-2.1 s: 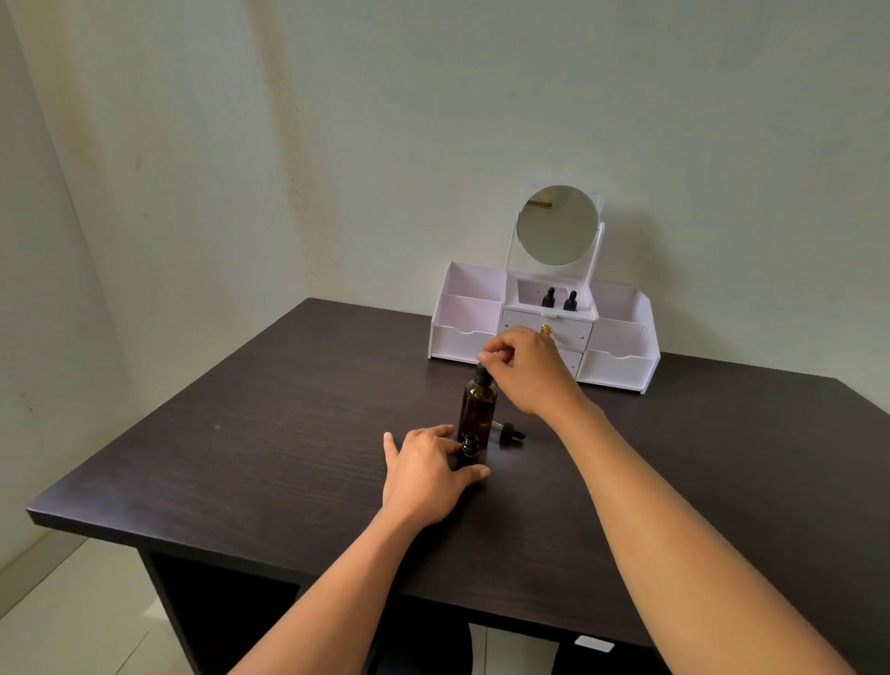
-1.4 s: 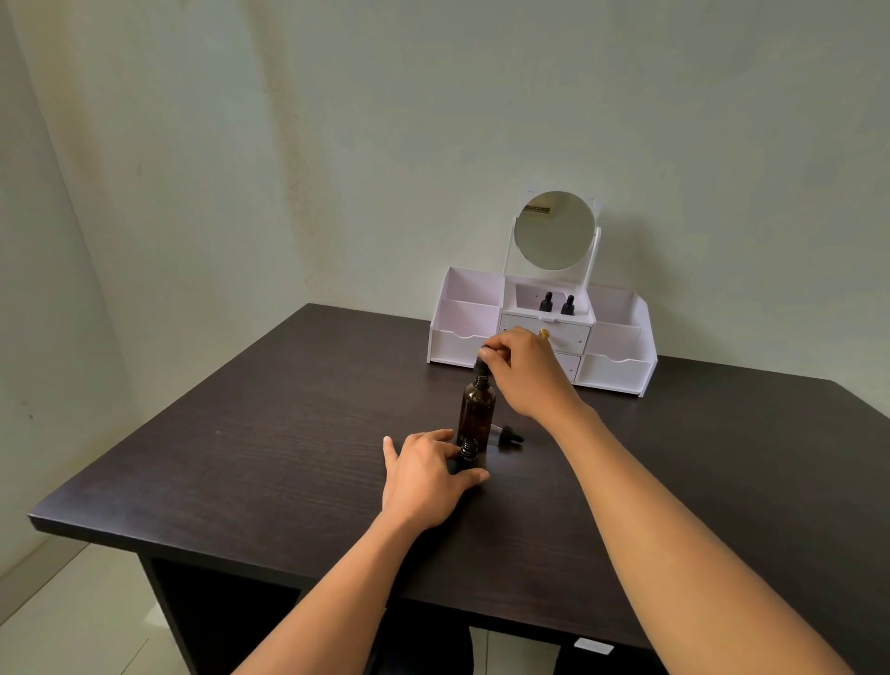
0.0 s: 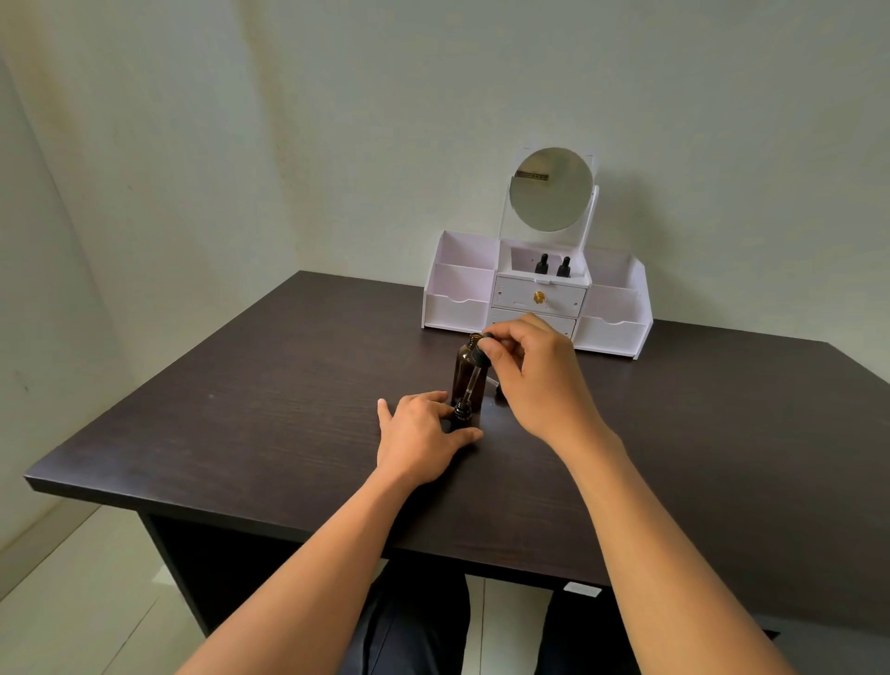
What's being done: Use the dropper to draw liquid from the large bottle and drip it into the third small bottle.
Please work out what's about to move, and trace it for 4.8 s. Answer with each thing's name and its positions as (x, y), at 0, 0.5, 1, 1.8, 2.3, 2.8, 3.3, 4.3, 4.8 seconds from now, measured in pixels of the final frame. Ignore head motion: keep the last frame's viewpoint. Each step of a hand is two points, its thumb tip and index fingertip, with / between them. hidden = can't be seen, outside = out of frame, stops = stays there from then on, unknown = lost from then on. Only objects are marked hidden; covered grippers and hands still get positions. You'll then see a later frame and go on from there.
large black dropper cap with glass pipette: (481, 355) (474, 361) (502, 293) (477, 310) (475, 337) (477, 339) (479, 339) (485, 299) (519, 254)
right hand: (487, 339)/(482, 339) (480, 350)/(476, 349) (517, 282)/(514, 277) (481, 290)/(478, 292) (472, 313)/(472, 315) (468, 316)/(473, 315) (477, 319)/(481, 318) (488, 281)/(488, 283) (528, 235)/(527, 235)

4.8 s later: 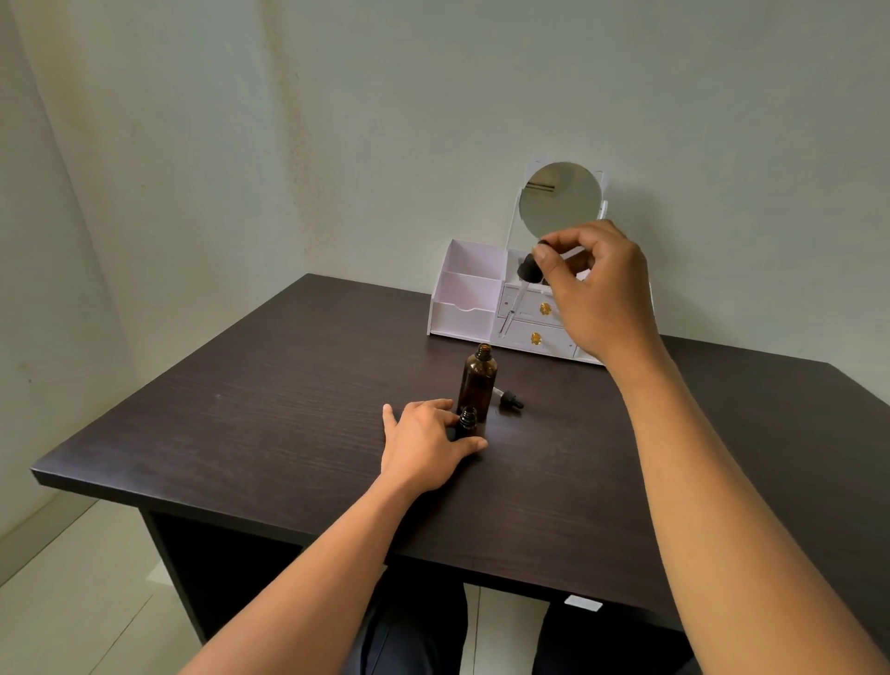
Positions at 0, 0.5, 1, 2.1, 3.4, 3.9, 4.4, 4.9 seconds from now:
large black dropper cap with glass pipette: (531, 267) (494, 343) (495, 353) (488, 359) (482, 361) (504, 328) (513, 294) (486, 337)
right hand: (541, 249)/(540, 249) (499, 326)/(494, 325) (500, 335)/(498, 337) (492, 342)/(490, 342) (476, 348)/(478, 350) (506, 312)/(509, 313) (517, 282)/(519, 279) (484, 321)/(485, 316)

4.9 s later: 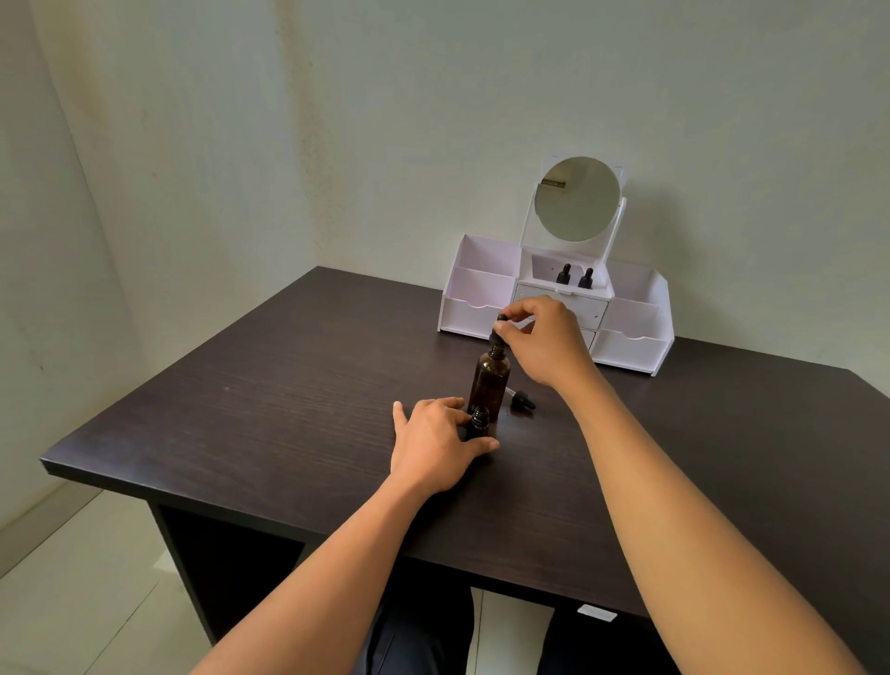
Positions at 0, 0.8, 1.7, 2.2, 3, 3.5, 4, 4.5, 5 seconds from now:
large black dropper cap with glass pipette: (499, 335) (497, 347) (498, 346) (500, 346) (547, 268) (527, 342) (517, 355) (512, 361) (509, 357)
right hand: (498, 319)/(499, 313) (495, 329)/(496, 331) (494, 327)/(500, 328) (492, 332)/(499, 328) (549, 252)/(550, 243) (527, 327)/(534, 319) (519, 346)/(523, 341) (505, 356)/(516, 351) (503, 354)/(513, 344)

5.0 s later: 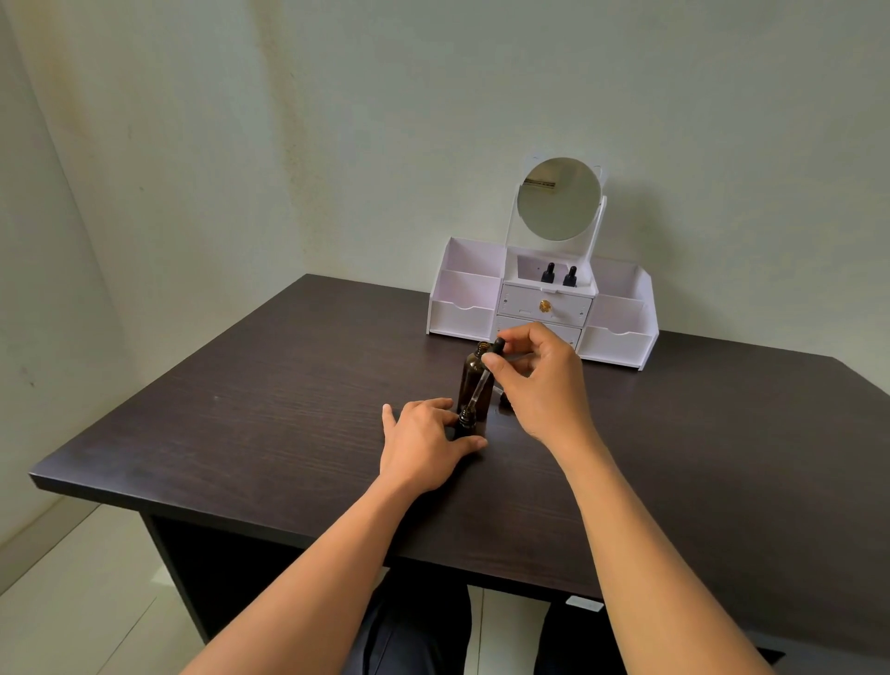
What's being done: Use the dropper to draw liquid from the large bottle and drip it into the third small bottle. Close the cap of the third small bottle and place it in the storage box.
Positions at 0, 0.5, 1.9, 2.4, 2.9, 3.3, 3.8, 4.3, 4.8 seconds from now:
small black dropper cap: (505, 402) (505, 402) (505, 402) (533, 374) (485, 371) (472, 399) stops
right hand: (486, 354)/(496, 343) (487, 353)/(495, 345) (507, 343)/(510, 343) (532, 373)/(526, 360) (479, 366)/(480, 359) (466, 397)/(464, 385) (460, 379)/(468, 368) (482, 374)/(475, 362) (460, 406)/(458, 376)

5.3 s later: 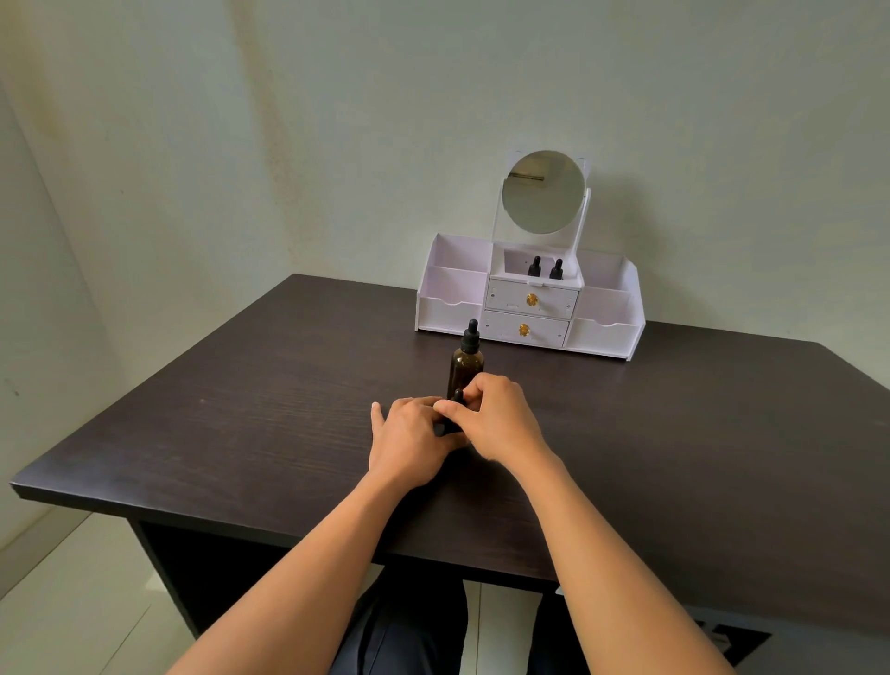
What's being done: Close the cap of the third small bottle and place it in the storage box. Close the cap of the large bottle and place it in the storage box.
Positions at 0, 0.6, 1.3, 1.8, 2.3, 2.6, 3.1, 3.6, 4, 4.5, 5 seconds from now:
small amber glass bottle: (448, 425) (513, 370) (521, 246) (513, 256) (508, 263) stops
small black dropper cap: (456, 399) (527, 343) (530, 228) (520, 238) (516, 255) stops
left hand: (462, 423)/(456, 406) (479, 393)/(433, 361) (478, 387)/(451, 368) stops
right hand: (437, 399)/(459, 402) (512, 345)/(519, 331) (531, 222)/(530, 218) (521, 234)/(517, 235) (523, 257)/(513, 257) (523, 216)/(519, 211) (454, 337)/(467, 313) (446, 339)/(468, 308) (467, 333)/(482, 289) stops

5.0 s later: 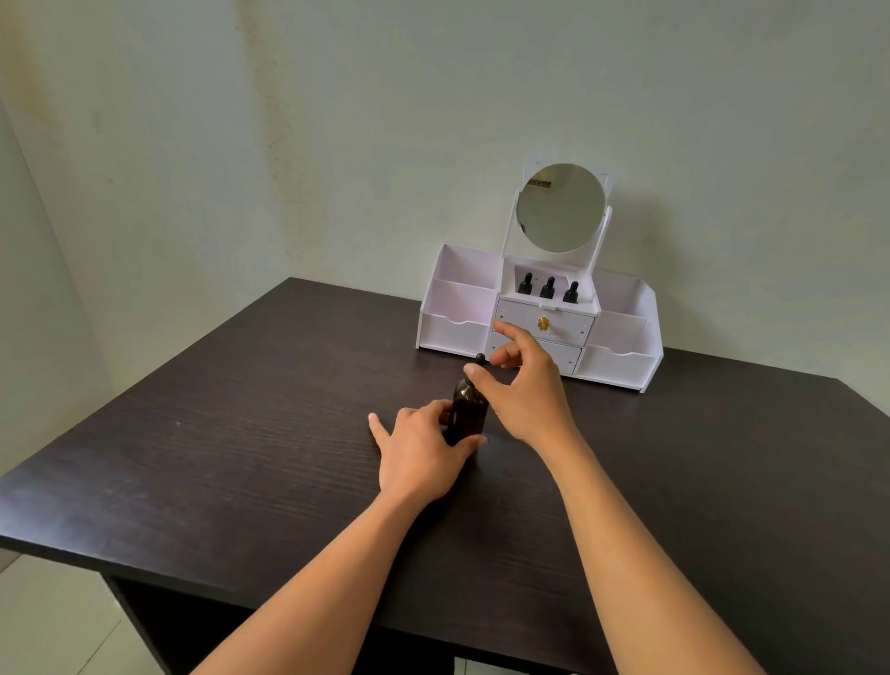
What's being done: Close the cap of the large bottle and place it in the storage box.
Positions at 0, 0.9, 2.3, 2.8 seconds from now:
large amber glass bottle: (467, 413) (467, 413) (471, 412) (482, 356)
large black dropper cap with glass pipette: (478, 370) (476, 371) (481, 371) (495, 321)
right hand: (471, 363)/(493, 320) (478, 371)/(482, 325) (458, 399)/(481, 374) (474, 343)/(493, 328)

